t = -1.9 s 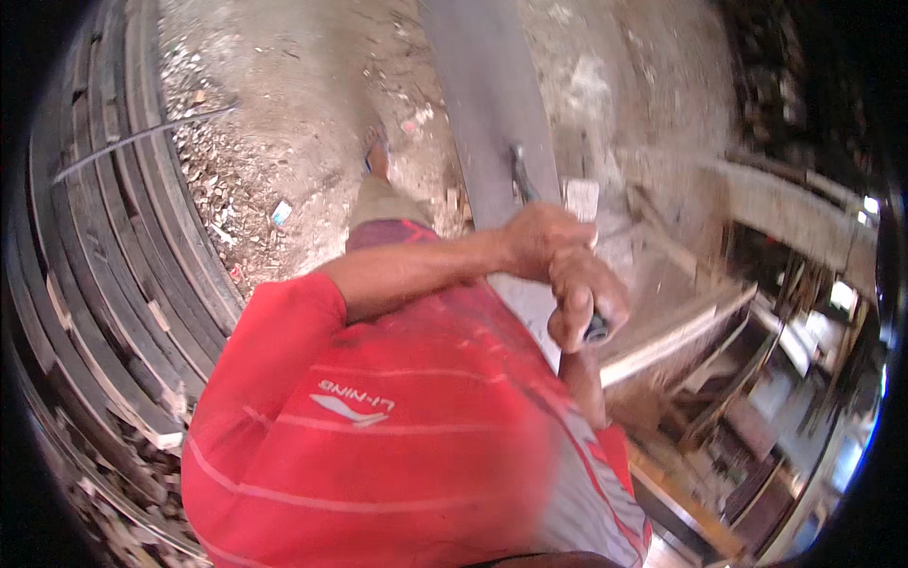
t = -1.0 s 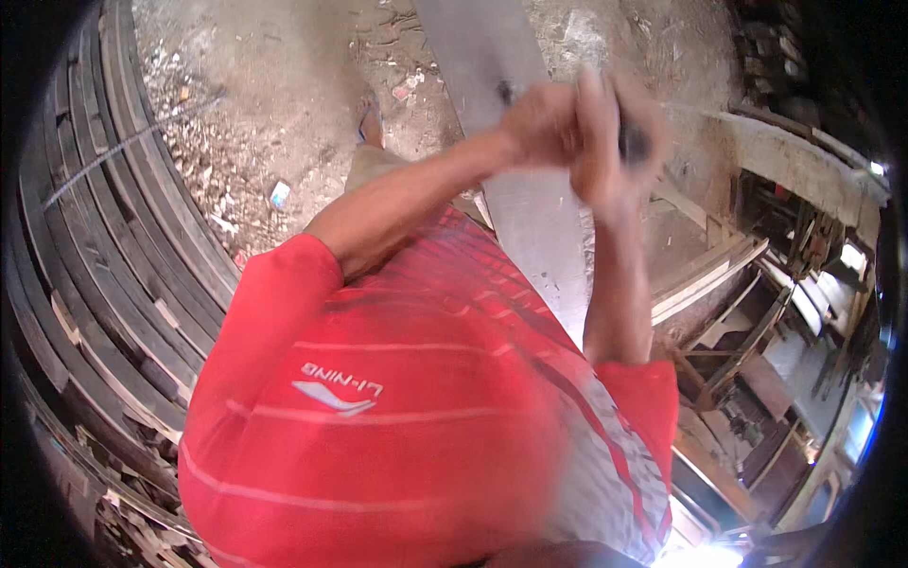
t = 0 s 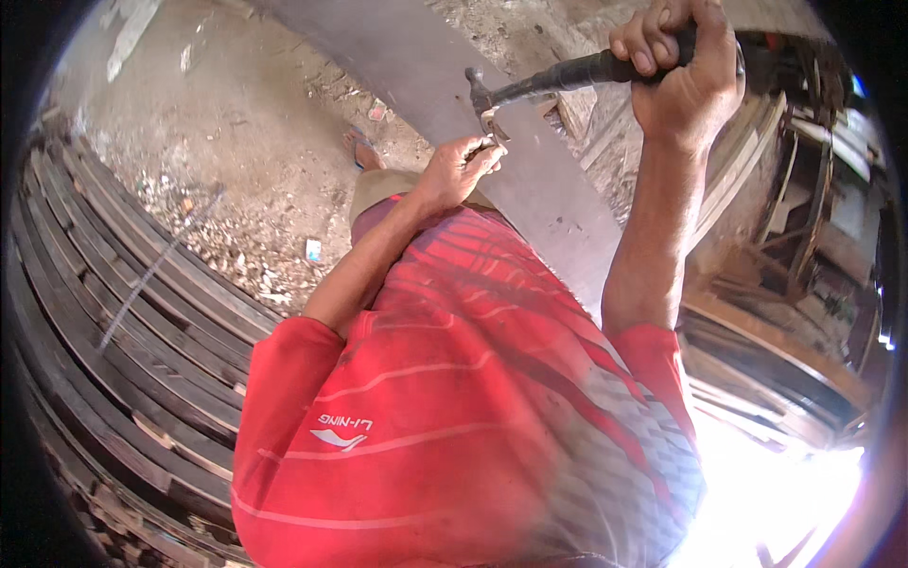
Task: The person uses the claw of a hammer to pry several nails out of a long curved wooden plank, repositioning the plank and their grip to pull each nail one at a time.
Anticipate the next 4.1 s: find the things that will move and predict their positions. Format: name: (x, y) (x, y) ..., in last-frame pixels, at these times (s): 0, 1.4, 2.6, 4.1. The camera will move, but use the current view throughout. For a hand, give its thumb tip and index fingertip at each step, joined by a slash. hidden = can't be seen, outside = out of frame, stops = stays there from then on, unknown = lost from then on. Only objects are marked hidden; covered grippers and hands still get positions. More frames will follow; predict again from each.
claw hammer with black handle: (570, 75) (640, 272) (622, 211) (672, 313)
left hand: (495, 156)/(500, 154) (571, 185)/(559, 173) (632, 209)/(621, 202) (563, 219)/(568, 213)
right hand: outside/(685, 35) (704, 318)/(683, 304) (685, 199)/(653, 217) (709, 333)/(694, 320)

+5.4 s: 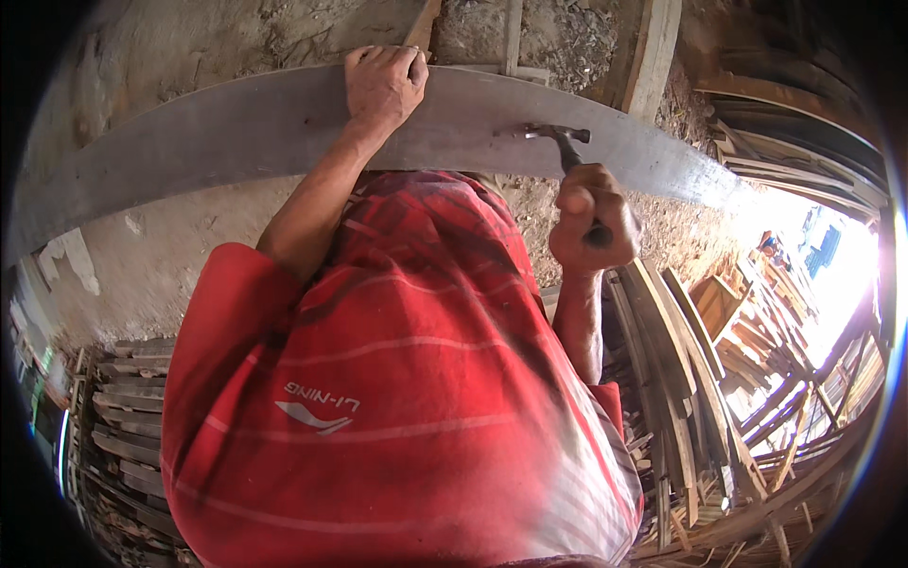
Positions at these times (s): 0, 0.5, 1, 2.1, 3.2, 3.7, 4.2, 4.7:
claw hammer with black handle: (575, 168) (581, 163) (620, 179) (633, 171) (653, 207) (638, 218) (684, 248) (684, 258)
left hand: (420, 59)/(415, 61) (415, 60)/(410, 63) (412, 59)/(404, 63) (648, 152)/(653, 145) (647, 218)/(656, 209) (549, 152)/(582, 133) (444, 46)/(428, 38) (603, 123)/(621, 98)
right hand: (568, 182)/(576, 199) (681, 206)/(647, 198) (699, 215)/(672, 217) (668, 163)/(660, 151) (706, 240)/(708, 231) (693, 268)/(685, 269) (702, 266)/(687, 267) (692, 276)/(677, 265)

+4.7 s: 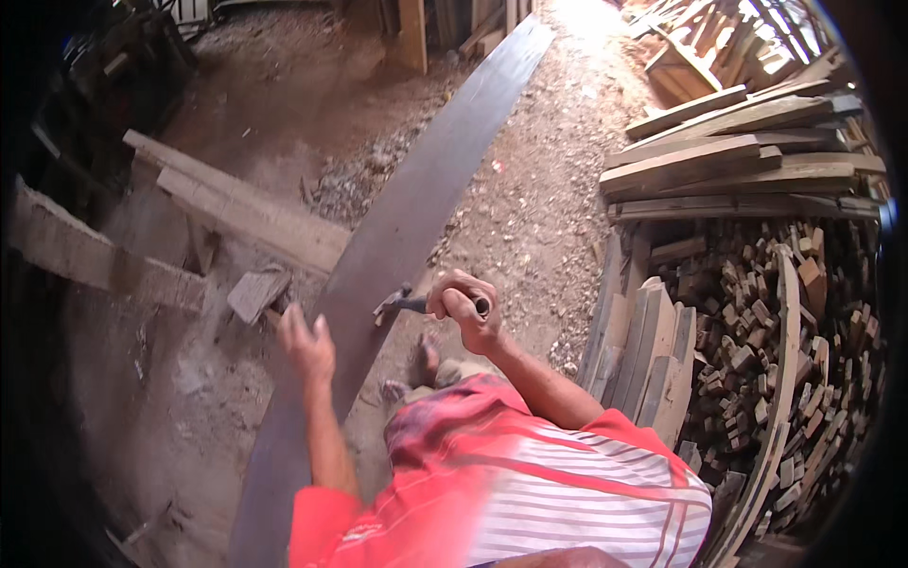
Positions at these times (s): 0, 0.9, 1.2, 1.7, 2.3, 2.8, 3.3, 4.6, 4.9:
claw hammer with black handle: (420, 304) (643, 239) (616, 215) (602, 90) (590, 24) (561, 2) (555, 7) (565, 7) (556, 12)
left hand: (319, 321)/(295, 304) (407, 267)/(385, 238) (406, 272)/(380, 242) (398, 246)/(371, 236) (489, 83)/(467, 72) (490, 85)/(463, 90) (496, 76)/(468, 77) (546, 47)/(543, 47) (553, 66)/(551, 71)
right hand: (448, 293)/(438, 306) (651, 220)/(644, 233) (637, 195)/(632, 203) (613, 79)/(610, 89) (604, 14)/(603, 20) outside outside/(563, 2) outside outside/(561, 6)

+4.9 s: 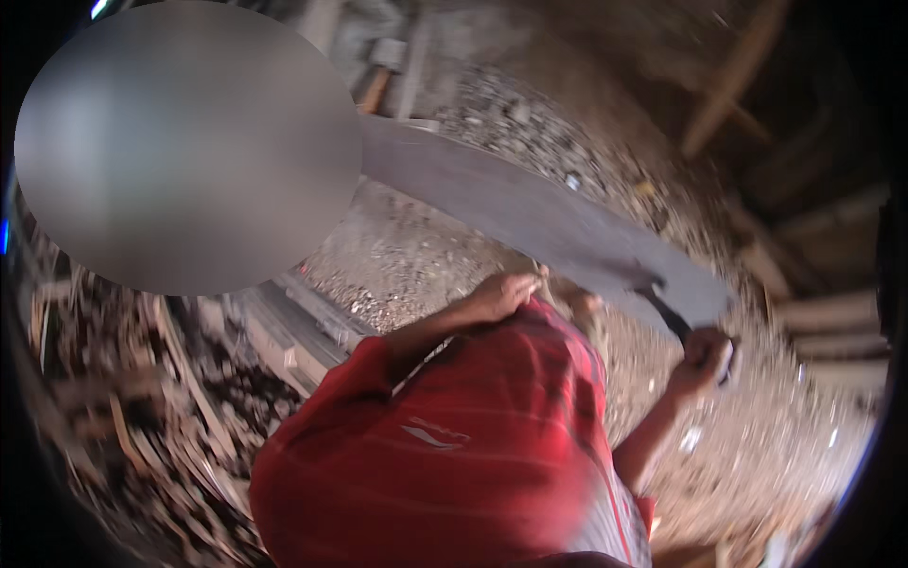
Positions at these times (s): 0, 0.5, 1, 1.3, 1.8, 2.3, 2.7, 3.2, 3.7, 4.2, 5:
claw hammer with black handle: (672, 321) (598, 293) (432, 219) (387, 176) (278, 125) (252, 129) (259, 121) (233, 122) (202, 116) (206, 117) (201, 124)
left hand: (534, 288)/(536, 288) (441, 299)/(438, 302) (403, 284)/(400, 276) (379, 268)/(377, 257) (375, 307)/(373, 304) (310, 228)/(311, 226) (269, 171)/(272, 173) (294, 271)/(297, 273) (256, 197)/(261, 200) (234, 166)/(238, 168) (222, 116)/(219, 107)
right hand: (726, 337)/(703, 347) (656, 278)/(637, 304) (443, 168)/(452, 195) (375, 126)/(389, 143) (272, 105)/(275, 108) (243, 109)/(250, 112) (251, 101)/(258, 103) (227, 103)/(235, 105) (196, 109)/(202, 110) (202, 108)/(208, 107) (200, 122)/(203, 122)

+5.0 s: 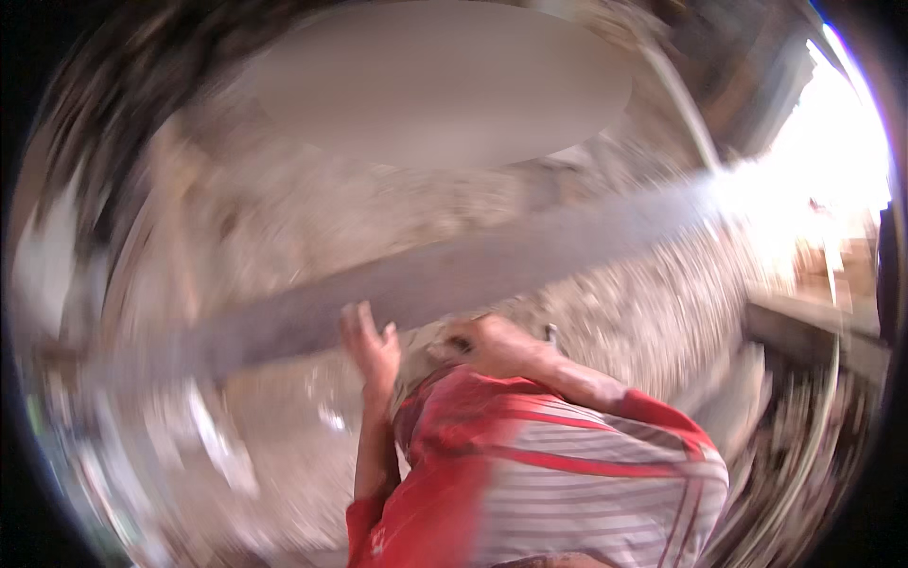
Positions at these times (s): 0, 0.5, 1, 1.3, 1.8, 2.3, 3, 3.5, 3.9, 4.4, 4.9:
claw hammer with black handle: (497, 341) (480, 439) (500, 422) (548, 419) (537, 423) (537, 400) (618, 312) (609, 293) (596, 278) (613, 292) (657, 386)
left hand: (391, 328)/(366, 305) (393, 330)/(376, 302) (392, 324)/(380, 295) (431, 308)/(423, 277) (493, 292)/(497, 256) (504, 299)/(505, 272) (506, 297)/(497, 255) (514, 297)/(499, 260) (517, 297)/(507, 259) (504, 301)/(499, 259) (492, 286)/(494, 248)
right hand: (450, 349)/(458, 345) (441, 423)/(450, 426) (476, 415)/(477, 412) (516, 408)/(521, 414) (511, 408)/(514, 419) (511, 399)/(511, 404) (602, 305)/(603, 311) (682, 269)/(657, 268) (637, 272)/(624, 265) (632, 291)/(615, 291) (652, 372)/(642, 377)

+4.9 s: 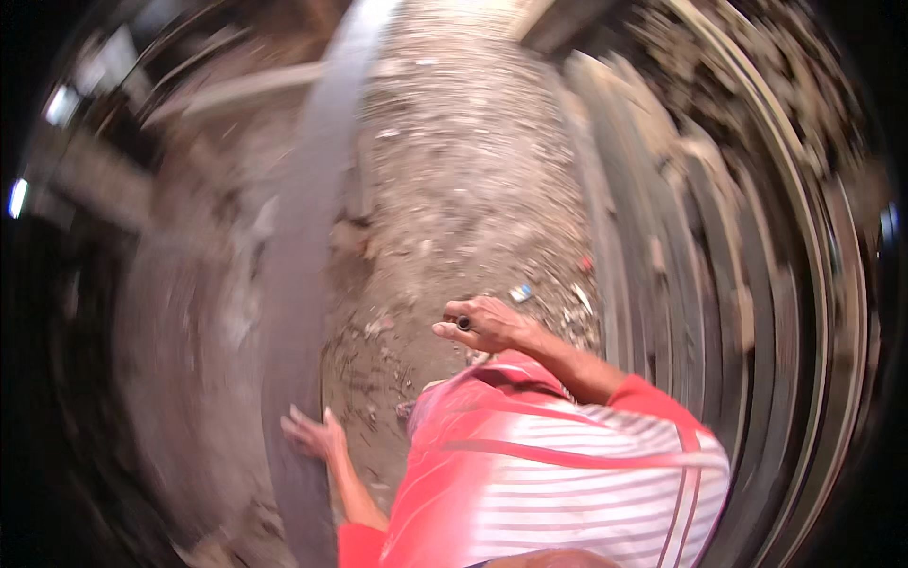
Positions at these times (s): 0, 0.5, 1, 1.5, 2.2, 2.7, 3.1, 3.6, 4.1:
claw hammer with black handle: (465, 324) (692, 234) (774, 234) (763, 239) hidden hidden hidden hidden hidden
long gray-brown wooden plank: (295, 327) (295, 327) (295, 327) (295, 327) (295, 327) (295, 327) (295, 327) (295, 327) (346, 467)
left hand: (327, 413)/(291, 407) (317, 409)/(278, 410) (321, 415)/(285, 413) (327, 415)/(291, 413) (338, 394)/(299, 403) (335, 414)/(328, 410) (371, 448)/(382, 445) (368, 530)/(364, 510) (366, 545)/(352, 528)
right hand: (441, 328)/(455, 325) (733, 245)/(717, 241) (790, 249)/(781, 235) (763, 248)/(745, 247) (436, 321)/(442, 322) (332, 330)/(341, 326) (287, 363)/(289, 356) (256, 420)/(255, 406) (283, 445)/(281, 419)

